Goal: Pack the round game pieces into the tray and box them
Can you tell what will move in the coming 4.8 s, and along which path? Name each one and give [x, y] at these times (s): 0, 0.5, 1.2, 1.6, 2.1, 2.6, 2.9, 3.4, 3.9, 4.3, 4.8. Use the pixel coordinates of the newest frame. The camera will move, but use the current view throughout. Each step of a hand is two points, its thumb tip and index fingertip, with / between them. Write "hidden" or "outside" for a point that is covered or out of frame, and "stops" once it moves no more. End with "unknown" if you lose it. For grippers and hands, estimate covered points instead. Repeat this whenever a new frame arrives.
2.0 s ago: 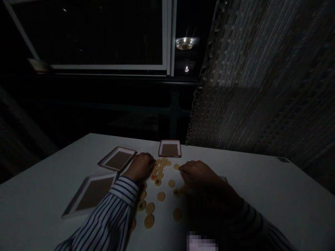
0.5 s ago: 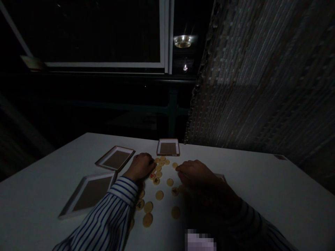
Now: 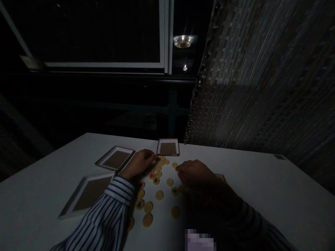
round wooden game piece with red character: hidden [159, 153] [171, 159] [181, 169] [193, 181] [195, 185] [195, 185] [197, 184] [198, 185] [197, 182] [197, 181]
left hand: [156, 154]/[157, 157] [162, 153]/[162, 153] [175, 161]/[175, 155] [184, 173]/[184, 163] [196, 186]/[197, 178] [201, 187]/[197, 182] [203, 187]/[197, 183] [200, 185]/[197, 182] [199, 183]/[202, 180] [196, 182]/[196, 177] [195, 182]/[194, 177]
right hand: [180, 174]/[176, 171] [183, 172]/[178, 169] [198, 168]/[191, 164] [212, 172]/[204, 166] [214, 173]/[206, 167] [211, 174]/[202, 168] [208, 178]/[200, 174] [204, 186]/[199, 185] [203, 185]/[197, 184] [202, 184]/[195, 180] [199, 187]/[194, 178]

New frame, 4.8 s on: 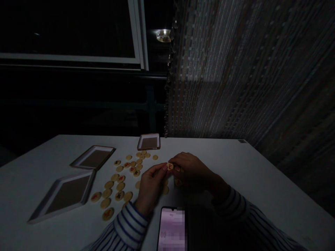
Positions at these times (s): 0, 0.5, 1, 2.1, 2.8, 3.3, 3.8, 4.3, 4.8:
round wooden game piece with red character: [170, 167] [177, 159] [188, 154] [190, 162] stops
left hand: [167, 167]/[169, 164] [173, 175]/[173, 168] [179, 185]/[182, 176] [179, 184]/[179, 183] stops
right hand: [171, 171]/[168, 165] [180, 163]/[176, 156] [190, 157]/[187, 152] [191, 163]/[191, 163] [191, 164]/[191, 164] [192, 165]/[191, 165] [192, 165]/[190, 165] [192, 165]/[190, 165] [192, 161]/[191, 162]

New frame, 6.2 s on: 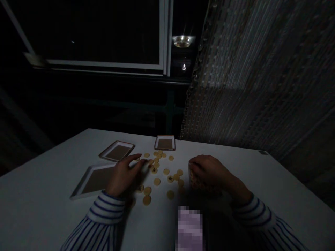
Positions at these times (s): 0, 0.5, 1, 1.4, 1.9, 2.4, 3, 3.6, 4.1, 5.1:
round wooden game piece with red character: [145, 162] [145, 162] hidden hidden hidden [143, 161] [142, 159] [147, 163] [153, 164] [178, 164]
left hand: [143, 160]/[141, 156] [134, 162]/[132, 157] [136, 164]/[137, 158] [137, 165]/[138, 159] [138, 165]/[139, 160] [135, 164]/[139, 159] [137, 161]/[141, 157] [144, 163]/[146, 159] [151, 164]/[153, 160] [177, 162]/[176, 158]
right hand: [194, 165]/[189, 164] [159, 160]/[158, 159] [144, 162]/[147, 162] [143, 164]/[146, 162] [144, 163]/[147, 162] [142, 162]/[144, 161] [141, 162]/[141, 158] [149, 168]/[148, 162] [163, 171]/[161, 164] [186, 170]/[180, 165]

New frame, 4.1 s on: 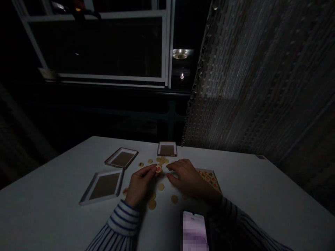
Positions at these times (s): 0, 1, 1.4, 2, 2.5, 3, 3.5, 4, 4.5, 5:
round wooden game piece with red character: [158, 169] [182, 168] [183, 172] [189, 175] [190, 177] stops
left hand: [157, 168]/[158, 165] [181, 166]/[180, 163] [182, 171]/[181, 168] [187, 174]/[187, 172] [189, 177]/[189, 176] [188, 177]/[186, 176] [189, 176]/[186, 174] [193, 179]/[189, 176] [191, 178]/[188, 178] [190, 177]/[189, 178]
right hand: [168, 175]/[166, 169] [189, 174]/[183, 170] [193, 174]/[187, 170] [192, 176]/[188, 174] [193, 177]/[188, 177] stops

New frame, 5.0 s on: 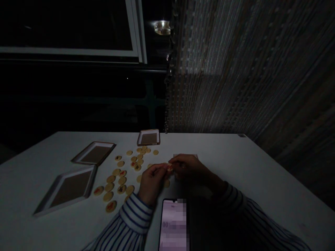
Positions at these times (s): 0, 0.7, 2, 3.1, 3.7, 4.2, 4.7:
round wooden game piece with red character: [170, 167] [170, 165] [192, 150] [195, 157] stops
left hand: [169, 166]/[169, 166] [168, 166]/[169, 162] [179, 179]/[181, 174] [178, 180]/[179, 180] stops
right hand: [171, 167]/[169, 165] [171, 169]/[168, 162] [194, 153]/[190, 148] [197, 158]/[194, 157] stops

